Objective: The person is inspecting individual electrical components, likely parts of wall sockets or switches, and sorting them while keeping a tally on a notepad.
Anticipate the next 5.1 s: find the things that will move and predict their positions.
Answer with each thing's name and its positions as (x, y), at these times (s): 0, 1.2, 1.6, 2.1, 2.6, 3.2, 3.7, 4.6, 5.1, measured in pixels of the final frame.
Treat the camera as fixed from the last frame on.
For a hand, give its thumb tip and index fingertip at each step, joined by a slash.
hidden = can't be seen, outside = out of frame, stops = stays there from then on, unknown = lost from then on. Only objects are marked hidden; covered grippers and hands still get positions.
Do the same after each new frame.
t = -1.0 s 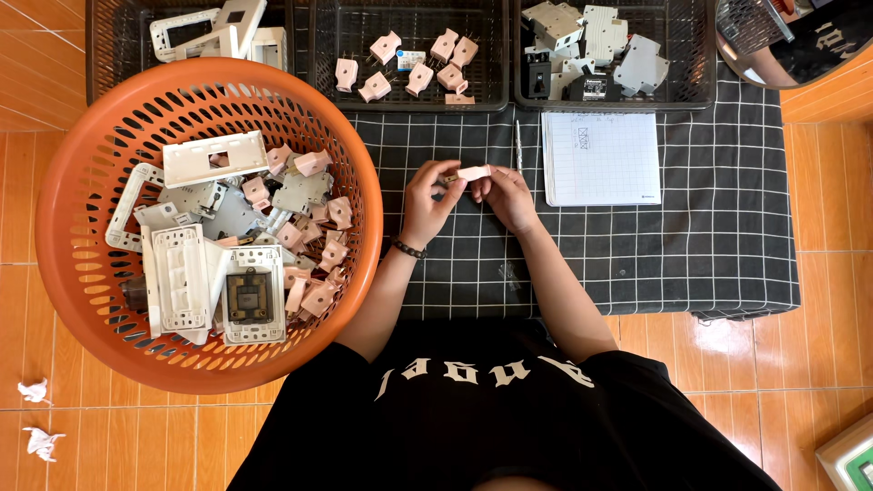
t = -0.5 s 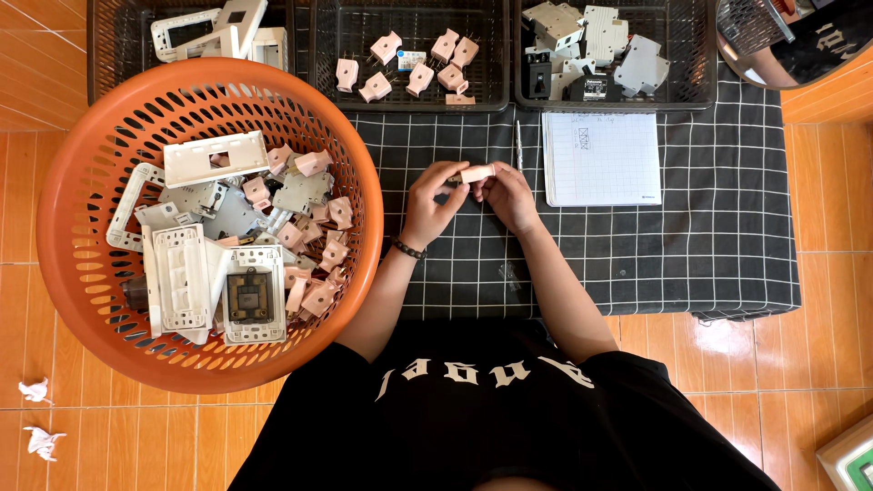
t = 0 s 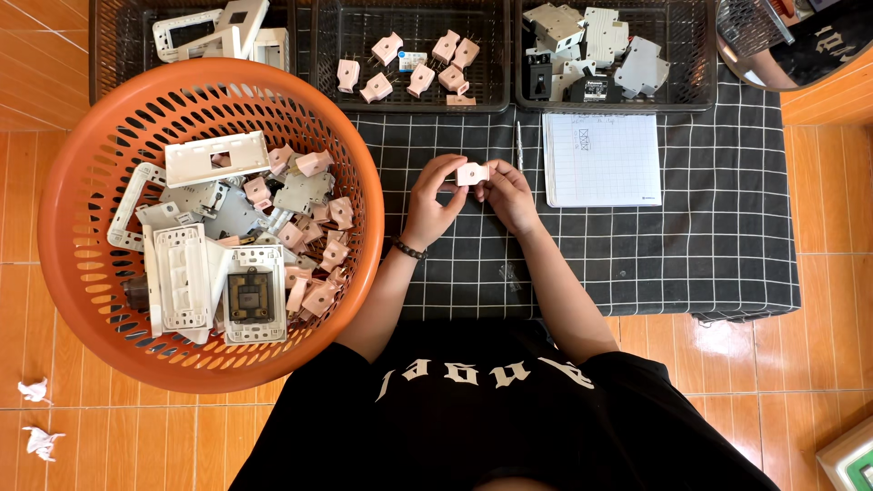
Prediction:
pink electrical plug: (472, 173) (470, 174) (483, 130) (452, 42) stops
pencil with red and yellow end: (518, 149) (518, 149) (518, 149) (518, 149) (564, 211) (629, 150) (620, 150) (502, 172) (478, 177)
left hand: (464, 187)/(465, 160) (461, 182)/(467, 165) (454, 179)/(446, 151) (463, 184)/(465, 164) (467, 186)/(473, 174) (468, 184)/(475, 180) (469, 185)/(478, 182) (545, 240)/(551, 233) (752, 401)/(751, 413)
right hand: (488, 171)/(479, 173) (480, 179)/(478, 165) (502, 138)/(496, 143) (501, 168)/(511, 144) (557, 193)/(556, 170) (611, 143)/(598, 139) (607, 146)/(592, 147) (517, 174)/(504, 153) (481, 183)/(473, 171)

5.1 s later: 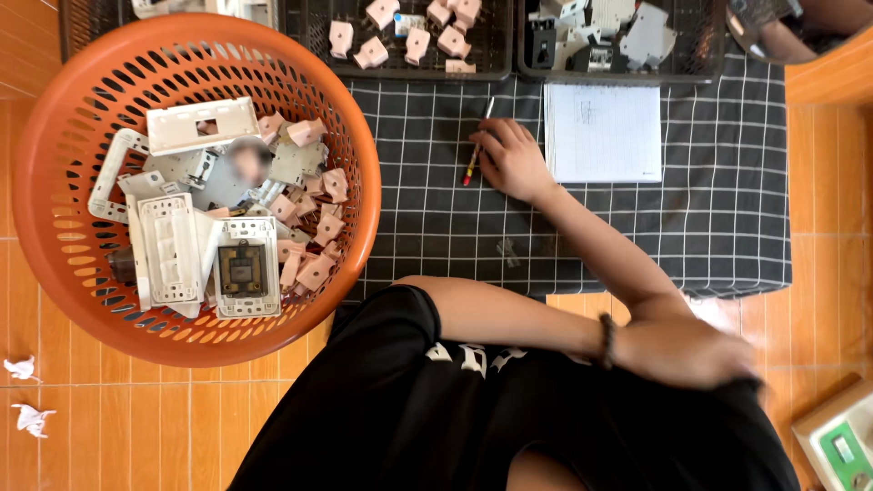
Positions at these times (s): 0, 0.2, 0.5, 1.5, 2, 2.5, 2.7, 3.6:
pink electrical plug: (306, 132) (306, 132) (306, 132) (306, 132) (306, 132) (315, 124) (356, 124) (475, 125)
right hand: (478, 153)/(470, 140) (481, 156)/(470, 146) (474, 168)/(460, 161) outside unknown

